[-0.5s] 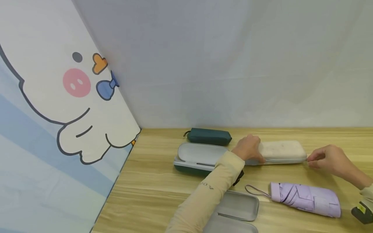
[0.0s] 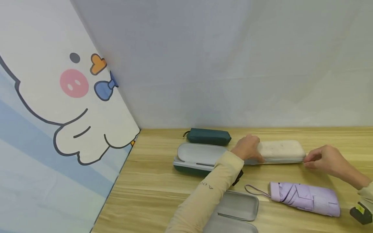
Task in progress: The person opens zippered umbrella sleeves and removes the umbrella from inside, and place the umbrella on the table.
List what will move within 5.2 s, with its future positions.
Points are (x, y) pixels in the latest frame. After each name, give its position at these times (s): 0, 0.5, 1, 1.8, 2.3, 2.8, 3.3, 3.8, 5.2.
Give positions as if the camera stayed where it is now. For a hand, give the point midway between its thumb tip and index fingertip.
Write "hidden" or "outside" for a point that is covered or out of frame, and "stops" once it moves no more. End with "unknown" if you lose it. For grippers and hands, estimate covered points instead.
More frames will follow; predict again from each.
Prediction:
cream zippered hard umbrella case: (274, 152) (275, 152) (275, 153) (273, 152) (274, 152) (276, 151) (275, 147) (279, 148) (281, 161)
left hand: (255, 153) (255, 151) (256, 151) (256, 150) (255, 152) (254, 151) (255, 146) (260, 142) (263, 165)
right hand: (295, 163) (291, 164) (288, 164) (277, 162) (267, 161) (261, 160) (262, 157) (285, 138) (277, 145)

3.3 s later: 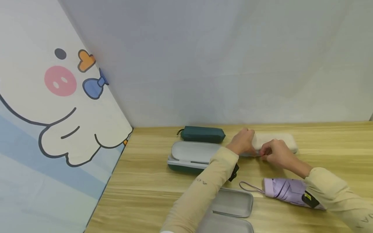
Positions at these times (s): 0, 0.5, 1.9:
cream zippered hard umbrella case: (268, 144) (271, 145) (274, 158)
left hand: (249, 144) (253, 140) (256, 162)
right hand: (255, 154) (277, 136) (270, 143)

